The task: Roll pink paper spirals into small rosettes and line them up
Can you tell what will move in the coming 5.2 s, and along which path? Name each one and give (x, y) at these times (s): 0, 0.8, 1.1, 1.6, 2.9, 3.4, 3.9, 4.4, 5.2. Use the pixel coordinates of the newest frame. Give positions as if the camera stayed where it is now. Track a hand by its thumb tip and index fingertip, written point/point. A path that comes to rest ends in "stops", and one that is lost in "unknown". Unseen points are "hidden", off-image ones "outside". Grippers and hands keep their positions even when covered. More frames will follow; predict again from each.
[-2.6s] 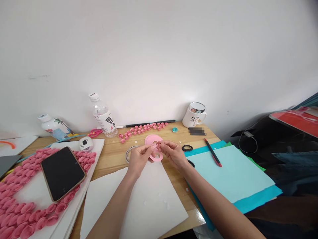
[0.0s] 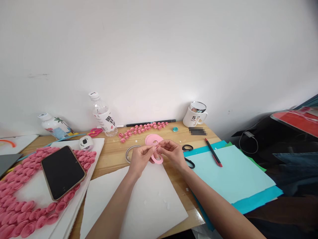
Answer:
left hand: (160, 147)/(163, 154) (161, 147)/(165, 149) (164, 150)/(167, 152) (162, 149)/(165, 146) (162, 146)/(162, 144) (160, 145)/(162, 145) (161, 147)/(163, 145) (160, 146)/(163, 145) (160, 147)/(162, 148)

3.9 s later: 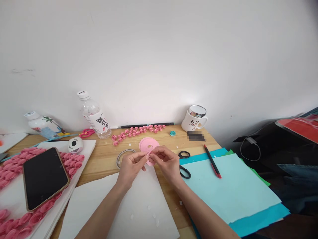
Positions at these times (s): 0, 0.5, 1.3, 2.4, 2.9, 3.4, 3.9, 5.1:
left hand: (154, 154)/(156, 153) (152, 153)/(156, 152) (152, 155)/(154, 155) (154, 156)/(153, 158) (152, 153)/(151, 156) (151, 156)/(153, 160) (154, 157)/(156, 154) (154, 156)/(154, 155)
right hand: (156, 154)/(156, 153) (157, 154)/(155, 151) (154, 157)/(155, 154) (151, 162)/(154, 157) (154, 154)/(156, 148) (153, 157)/(153, 155) stops

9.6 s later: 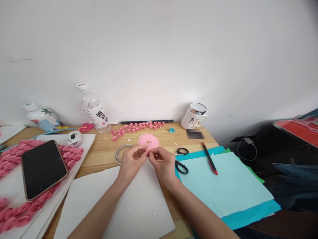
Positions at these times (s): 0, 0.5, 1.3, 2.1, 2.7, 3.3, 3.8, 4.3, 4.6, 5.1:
pink paper spiral rosette: (148, 153) (149, 152) (150, 151) (148, 151) (149, 151) (137, 145) (132, 144) (127, 143) stops
black-handled scissors: (180, 158) (180, 158) (180, 158) (180, 158) (180, 158) (180, 158) (174, 160) (176, 156) (175, 151) (150, 156)
white tape roll: (124, 154) (124, 154) (124, 154) (124, 154) (124, 154) (124, 154) (129, 155) (128, 153) (128, 144) (129, 143)
left hand: (153, 152)/(153, 148) (153, 152)/(154, 150) (155, 151)/(154, 146) (152, 152)/(153, 148) (154, 151)/(154, 146) (144, 145)/(143, 142) (135, 153)/(138, 153) (133, 151)/(135, 152) (130, 141)/(130, 138) (133, 141)/(132, 139)
right hand: (155, 152)/(152, 154) (154, 153)/(153, 154) (155, 150)/(154, 152) (153, 153)/(152, 156) (155, 151)/(153, 153) (157, 150)/(155, 150) (190, 165)/(176, 155) (186, 155)/(179, 149) (177, 152)/(172, 140) (150, 161)/(150, 148)

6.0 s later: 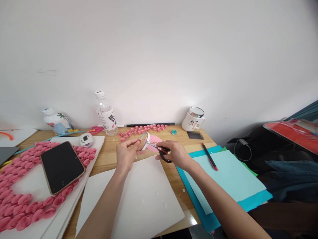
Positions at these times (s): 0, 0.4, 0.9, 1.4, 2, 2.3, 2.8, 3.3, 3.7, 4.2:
pink paper spiral rosette: (140, 141) (139, 141) (140, 142) (133, 146) (142, 147) (147, 146) (150, 148) (153, 148) stops
black-handled scissors: (161, 151) (161, 151) (161, 151) (170, 147) (183, 152) stops
white tape roll: (144, 141) (144, 141) (144, 141) (139, 144) (142, 151) hidden hidden hidden hidden hidden
left hand: (146, 141)/(145, 138) (146, 140)/(145, 139) (146, 141)/(145, 139) (142, 143)/(142, 142) (149, 147)/(149, 146) (154, 145)/(153, 143) (156, 147)/(156, 144) (159, 148)/(159, 144) stops
right hand: (160, 156)/(160, 148) (159, 157)/(161, 149) (160, 157)/(163, 151) (172, 149)/(172, 142) (179, 148)/(176, 150) (175, 151)/(175, 153) (174, 150)/(175, 153) (167, 146)/(169, 150) (160, 146)/(161, 151) (160, 146)/(162, 152)

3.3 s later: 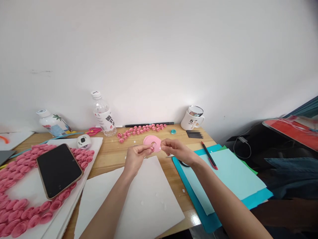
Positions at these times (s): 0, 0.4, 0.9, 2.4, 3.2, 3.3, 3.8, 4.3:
right hand: (166, 146)/(168, 151) (159, 147)/(160, 152) (159, 147)/(161, 153) (160, 145)/(158, 147) stops

